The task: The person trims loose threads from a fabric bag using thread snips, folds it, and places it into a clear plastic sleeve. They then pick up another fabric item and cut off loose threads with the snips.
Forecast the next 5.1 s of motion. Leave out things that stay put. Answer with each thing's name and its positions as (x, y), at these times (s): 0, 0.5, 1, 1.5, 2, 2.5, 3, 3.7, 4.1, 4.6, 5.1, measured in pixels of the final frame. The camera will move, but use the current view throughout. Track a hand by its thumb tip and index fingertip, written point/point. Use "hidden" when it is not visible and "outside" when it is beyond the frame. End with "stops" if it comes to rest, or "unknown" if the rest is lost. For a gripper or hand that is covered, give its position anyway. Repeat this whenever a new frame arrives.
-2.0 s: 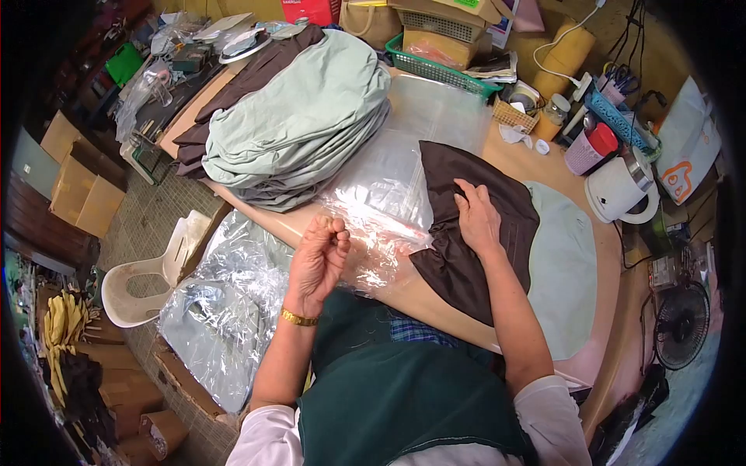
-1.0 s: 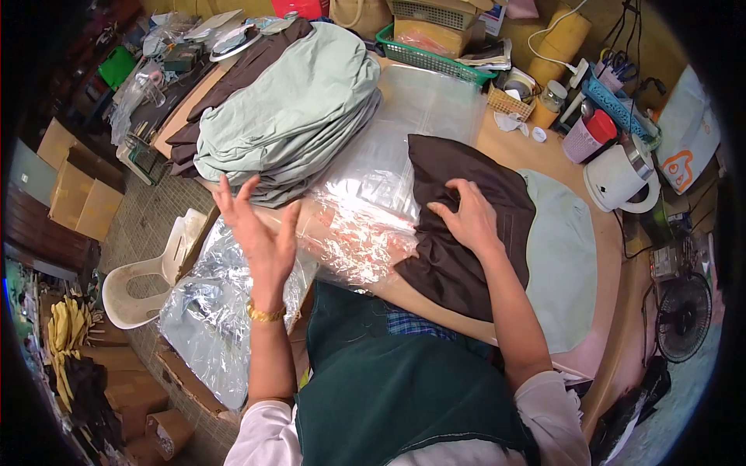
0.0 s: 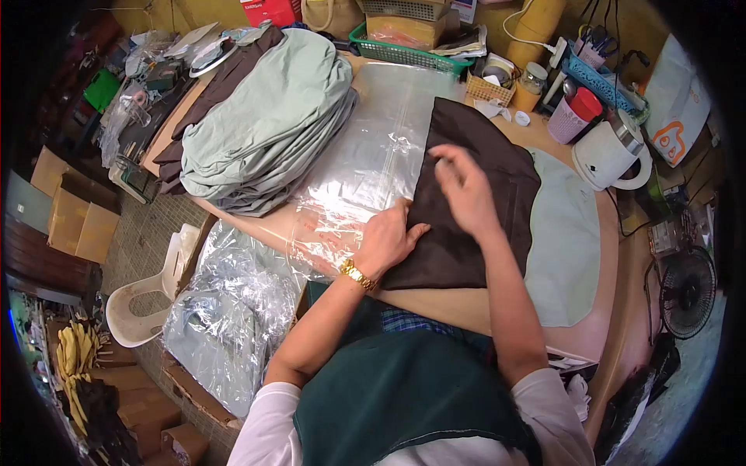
brown and pale green fabric bag: (490, 210) (489, 208) (488, 208) (496, 207) (481, 208) (473, 203) (477, 202) (483, 196) stops
black thread snips: hidden hidden (487, 192) (480, 209) (476, 210) (470, 211) (403, 249) (472, 227) (420, 262) (440, 240) (414, 237)
left hand: (420, 224)/(407, 202) (342, 284)/(335, 292) (401, 326)/(387, 336) (416, 233)/(412, 228) (381, 228)/(383, 234) (373, 237)/(371, 252) (384, 241)/(377, 253) (369, 242)/(382, 254) (378, 250)/(389, 262) (357, 242)/(357, 250) (288, 249)/(282, 236)
right hand: (439, 168)/(441, 160) (441, 184)/(452, 198) (465, 177)/(478, 197) (453, 193)/(466, 208) (459, 203)/(471, 195) (454, 211)/(463, 196) (408, 253)/(416, 239) (451, 224)/(463, 210) (422, 262)/(433, 250) (413, 247)/(425, 234) (403, 242)/(404, 223)

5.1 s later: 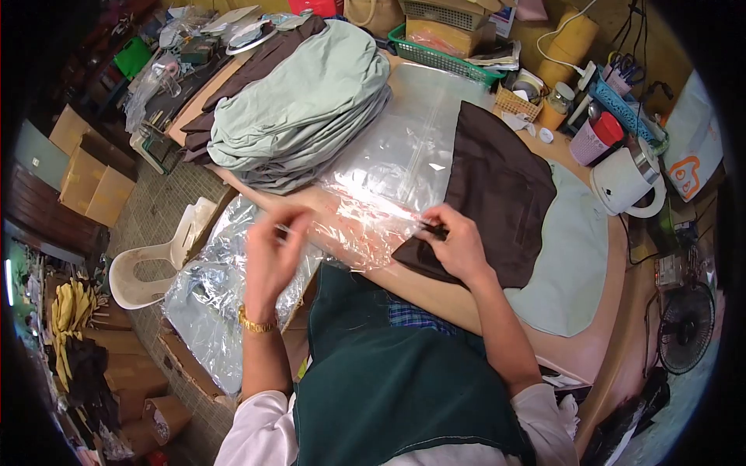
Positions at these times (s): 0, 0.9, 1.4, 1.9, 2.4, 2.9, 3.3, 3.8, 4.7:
brown and pale green fabric bag: (507, 204) (546, 200) (546, 203) (548, 205) (500, 240) (496, 238) (495, 233) (464, 211) (416, 181)
black thread snips: (434, 230) (533, 236) (506, 244) (499, 247) (534, 195) (550, 167) stops
left hand: (312, 223)/(308, 209) (470, 227)/(473, 216) (455, 220)/(462, 232) (459, 234)/(464, 247) (317, 207)/(314, 188) (400, 293)/(381, 277) (402, 312)/(385, 245) unknown
right hand: (421, 234)/(425, 216) (510, 219)/(518, 219) (494, 246)/(507, 229) (494, 244)/(499, 235) (498, 289)/(503, 270) (506, 134)/(517, 128) (496, 143)/(488, 120) unknown

